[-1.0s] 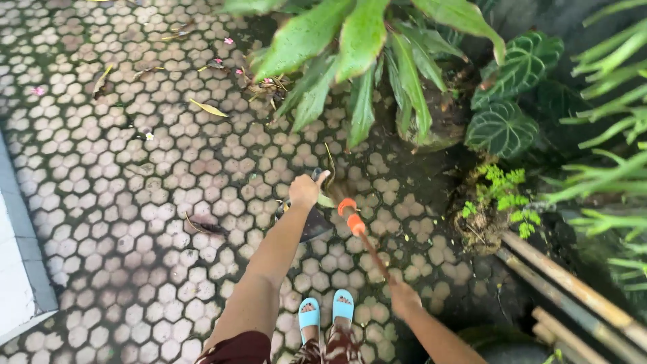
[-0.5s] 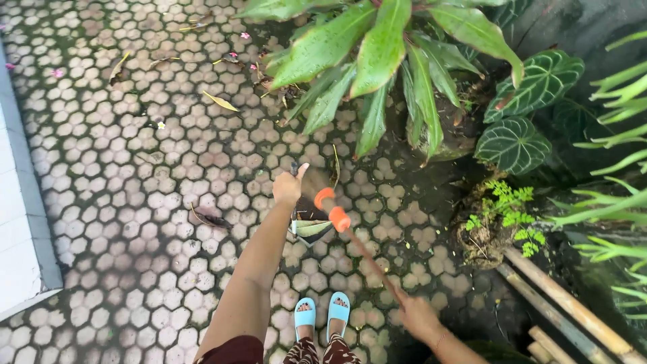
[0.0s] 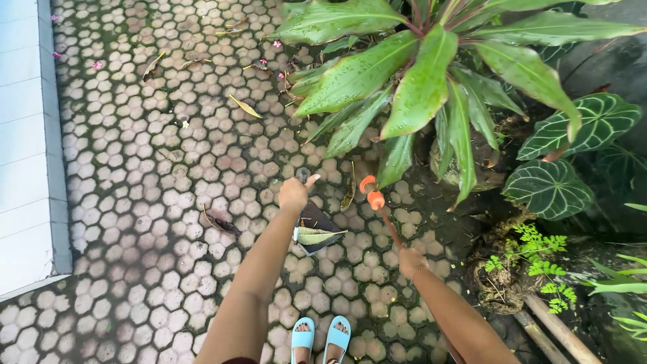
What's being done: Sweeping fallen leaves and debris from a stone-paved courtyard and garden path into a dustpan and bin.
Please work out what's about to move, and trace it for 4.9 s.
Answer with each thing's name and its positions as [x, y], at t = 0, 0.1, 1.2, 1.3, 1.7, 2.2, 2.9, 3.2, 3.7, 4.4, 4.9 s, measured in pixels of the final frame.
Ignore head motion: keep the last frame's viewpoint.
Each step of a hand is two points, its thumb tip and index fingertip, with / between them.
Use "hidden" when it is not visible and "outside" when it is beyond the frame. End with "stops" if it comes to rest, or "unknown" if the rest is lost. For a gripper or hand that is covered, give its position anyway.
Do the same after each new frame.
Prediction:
stick broom with orange collar: [377, 202] [365, 212] [322, 239] [314, 237] [264, 225] [217, 216] [163, 269] [183, 247] [179, 223] [182, 256] [174, 279]
black long-handled dustpan: [313, 224] [312, 222] [292, 243] [283, 245] [212, 266] [125, 278] [114, 273] [119, 259] [117, 250] [107, 267] [90, 272]
pale green leaf: [317, 237] [314, 233] [308, 246] [300, 248] [239, 263] [144, 282] [119, 276] [135, 265] [131, 253] [126, 266] [127, 249]
thin olive-brown leaf with stalk: [350, 192] [344, 198] [290, 243] [284, 245] [221, 261] [125, 278] [104, 276] [115, 264] [113, 253] [101, 271] [102, 256]
dark brown dead leaf: [219, 221] [219, 221] [219, 221] [219, 221] [219, 221] [219, 221] [205, 226] [198, 228] [200, 216] hidden hidden
left hand: [318, 173]/[301, 196] [322, 173]/[306, 194] [283, 190]/[271, 215] [259, 195]/[249, 221] [158, 227]/[146, 259] [109, 225]/[99, 246] [106, 218]/[102, 243] [92, 218]/[83, 244] [92, 206]/[86, 231] [85, 214]/[75, 243] [70, 224]/[58, 251]
right hand: [405, 260]/[405, 245] [404, 276]/[399, 257] [383, 319]/[380, 292] [378, 319]/[376, 293] [334, 295]/[333, 286] [262, 278]/[266, 277] [218, 337]/[221, 317] [236, 321]/[237, 307] [228, 290]/[230, 279] [249, 316]/[250, 293] [239, 338]/[241, 329]

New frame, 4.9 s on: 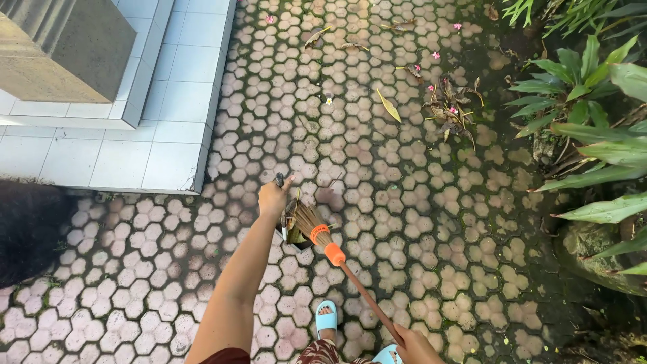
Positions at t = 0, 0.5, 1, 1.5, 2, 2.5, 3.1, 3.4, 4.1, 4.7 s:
stick broom with orange collar: [336, 256] [367, 216] [410, 156] [417, 100] [425, 78] [413, 84] [407, 84] [430, 60] [467, 53] [509, 50]
black long-handled dustpan: [294, 225] [306, 199] [340, 144] [357, 89] [381, 60] [386, 54] [390, 46] [394, 45] [407, 41] [444, 35]
pale green leaf: [325, 217] [330, 203] [360, 149] [379, 94] [388, 63] hidden hidden hidden [418, 46] [453, 39]
thin olive-brown leaf with stalk: [303, 215] [307, 202] [339, 145] [359, 90] [374, 57] [381, 52] [389, 47] [393, 44] [401, 39] hidden
dark brown dead leaf: hidden [322, 194] [340, 162] hidden hidden hidden hidden hidden hidden hidden
long yellow leaf: [389, 106] [389, 106] [389, 106] [389, 106] [389, 106] [376, 112] [359, 120] [373, 119] [374, 121] [396, 125]
left hand: [293, 177]/[277, 196] [298, 155]/[284, 177] [335, 94]/[317, 111] [367, 34]/[349, 53] [397, 28]/[380, 43] [406, 18]/[388, 34] [405, 17]/[387, 27] [386, 8]/[370, 21] [421, 12]/[402, 22] [463, 14]/[445, 19]
right hand: [393, 343]/[393, 334] [414, 325]/[415, 311] [438, 242]/[438, 238] [430, 170]/[433, 170] [427, 133]/[430, 132] [438, 132]/[434, 130] [428, 140]/[430, 137] [449, 120]/[448, 115] [470, 107]/[474, 107] [497, 93]/[496, 96]

